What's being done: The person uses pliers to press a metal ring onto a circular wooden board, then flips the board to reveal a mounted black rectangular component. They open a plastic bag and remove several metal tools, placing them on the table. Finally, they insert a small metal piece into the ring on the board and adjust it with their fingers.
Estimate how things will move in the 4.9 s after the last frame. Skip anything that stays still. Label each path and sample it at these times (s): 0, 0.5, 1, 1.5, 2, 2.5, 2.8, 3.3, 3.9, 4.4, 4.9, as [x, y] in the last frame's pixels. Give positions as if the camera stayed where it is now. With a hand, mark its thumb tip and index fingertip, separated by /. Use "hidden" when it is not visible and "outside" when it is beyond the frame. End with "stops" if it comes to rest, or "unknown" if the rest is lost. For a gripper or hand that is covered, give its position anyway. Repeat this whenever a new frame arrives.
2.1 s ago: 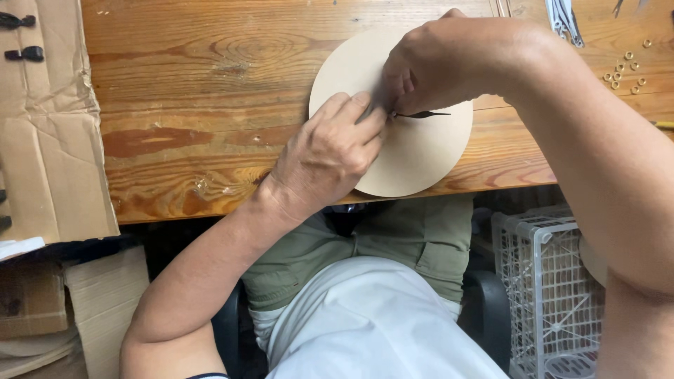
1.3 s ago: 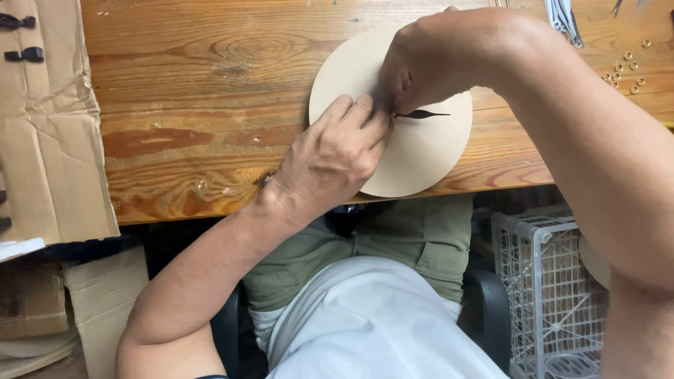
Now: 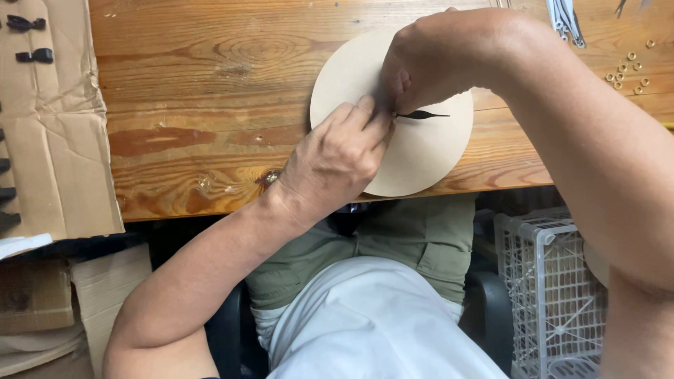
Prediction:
right hand: [406, 101]/[421, 107] [406, 102]/[417, 108] [401, 100]/[415, 109] [403, 100]/[424, 108] [404, 100]/[417, 108] [403, 98]/[414, 109] [405, 100]/[408, 113] [410, 105]/[408, 114] [409, 103]/[421, 111] stops

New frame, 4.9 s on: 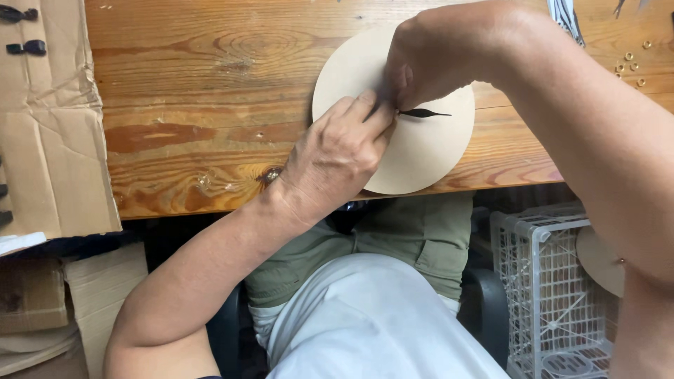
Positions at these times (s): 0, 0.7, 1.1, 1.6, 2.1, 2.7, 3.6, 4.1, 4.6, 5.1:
glossy black clock hand: [422, 113] [422, 113] [416, 120] [408, 125] stops
left hand: [366, 125]/[380, 132] [365, 128]/[379, 130] [360, 113]/[371, 125] [361, 106]/[378, 111] [367, 108]/[380, 110] [370, 111]/[384, 110] [372, 106]/[385, 108] [374, 109]/[386, 109] [371, 115]/[388, 110] [374, 121]/[389, 109]
right hand: [407, 97]/[423, 106] [404, 97]/[427, 101] [416, 108]/[426, 109] [416, 99]/[432, 115] [406, 104]/[420, 112] [414, 104]/[421, 111] [404, 102]/[406, 111] stops

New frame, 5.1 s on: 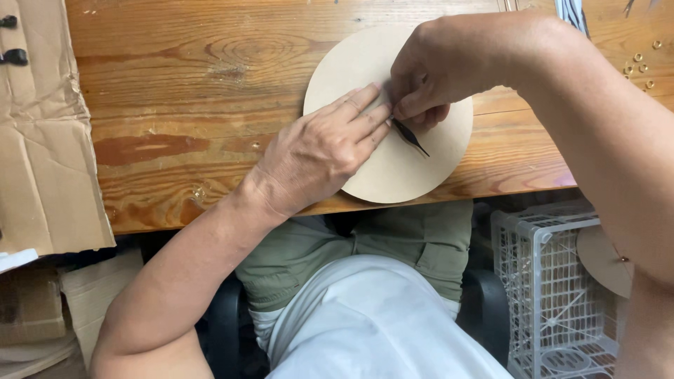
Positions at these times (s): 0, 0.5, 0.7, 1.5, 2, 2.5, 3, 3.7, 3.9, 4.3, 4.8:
round wooden clock board: [388, 114] [389, 114] [388, 115] [387, 113] [389, 114] [389, 116] [387, 116] [385, 121] [389, 125] stops
glossy black clock hand: [408, 134] [407, 135] [407, 136] [408, 134] [409, 134] [409, 135] [408, 137] [404, 129] [413, 123] [399, 106] [396, 102]
left hand: [374, 132]/[389, 118] [371, 127]/[386, 119] [369, 127]/[384, 121] [368, 126]/[386, 120] [376, 124]/[384, 122] [377, 126]/[384, 122] [373, 127]/[387, 120] [365, 136]/[376, 128] [372, 160]/[374, 148] [376, 156]/[382, 137] [373, 136]/[376, 131]
right hand: [406, 110]/[411, 120] [405, 110]/[414, 121] [403, 110]/[412, 123] [407, 108]/[405, 125] [406, 112]/[412, 120] [411, 113]/[409, 121] [416, 117]/[414, 124] [403, 141]/[409, 122] [411, 129]/[411, 117] [419, 131]/[430, 133] [398, 126]/[417, 142]

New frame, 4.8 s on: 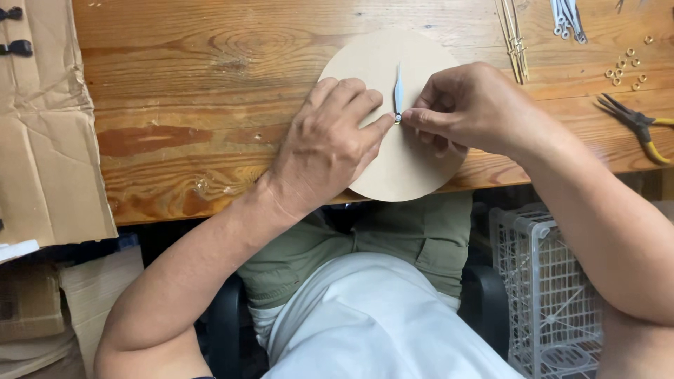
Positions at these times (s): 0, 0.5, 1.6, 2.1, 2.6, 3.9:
left hand: [376, 126]/[379, 120] [376, 113]/[372, 133] [373, 113]/[378, 130] [378, 115]/[377, 133] [376, 121]/[384, 126] [375, 118]/[379, 132]

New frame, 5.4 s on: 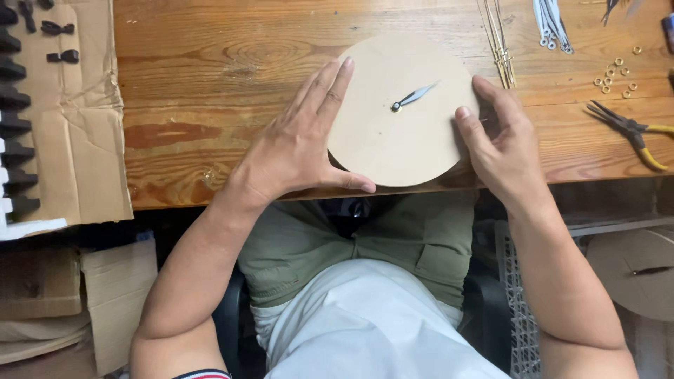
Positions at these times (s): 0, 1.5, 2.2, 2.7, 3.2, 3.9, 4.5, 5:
round wooden clock board: [401, 109] [382, 117] [386, 116] [386, 116] [385, 116] [385, 110] [365, 125] [363, 128]
glossy black clock hand: [415, 96] [402, 108] [408, 114] [406, 115] [406, 114] [403, 102] [386, 116] [388, 119]
left hand: [372, 196]/[348, 65] [336, 191]/[342, 96] [380, 116]/[358, 45] [380, 113]/[356, 34] [381, 113]/[356, 34] [348, 190]/[342, 95] [326, 181]/[302, 110] [326, 177]/[298, 105]
right hand: [463, 111]/[474, 81] [439, 147]/[459, 108] [424, 167]/[460, 109] [424, 167]/[457, 113] [423, 167]/[456, 113] [458, 124]/[464, 95] [455, 130]/[443, 120] [421, 139]/[431, 98]

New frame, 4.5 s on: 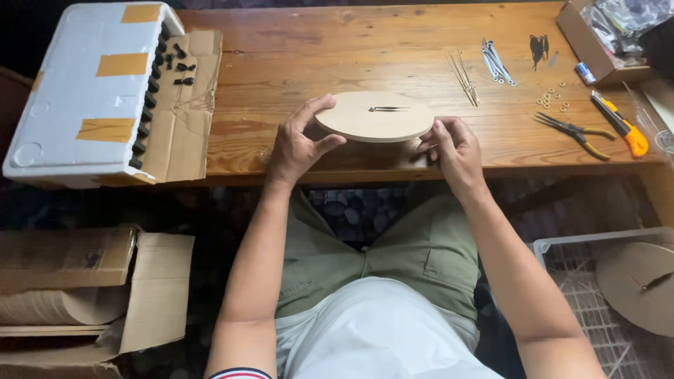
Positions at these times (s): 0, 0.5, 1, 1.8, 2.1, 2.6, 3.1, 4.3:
left hand: [348, 143]/[334, 101] [348, 144]/[331, 99] [351, 149]/[332, 100] [352, 151]/[333, 100] [351, 151]/[334, 100] [355, 154]/[338, 103] [357, 170]/[348, 117] [382, 119]/[381, 119]
right hand: [438, 123]/[430, 121] [415, 134]/[417, 94] [407, 135]/[408, 109] [409, 133]/[410, 115] [413, 133]/[411, 116] [414, 127]/[422, 113] [418, 150]/[416, 107] [398, 123]/[394, 118]

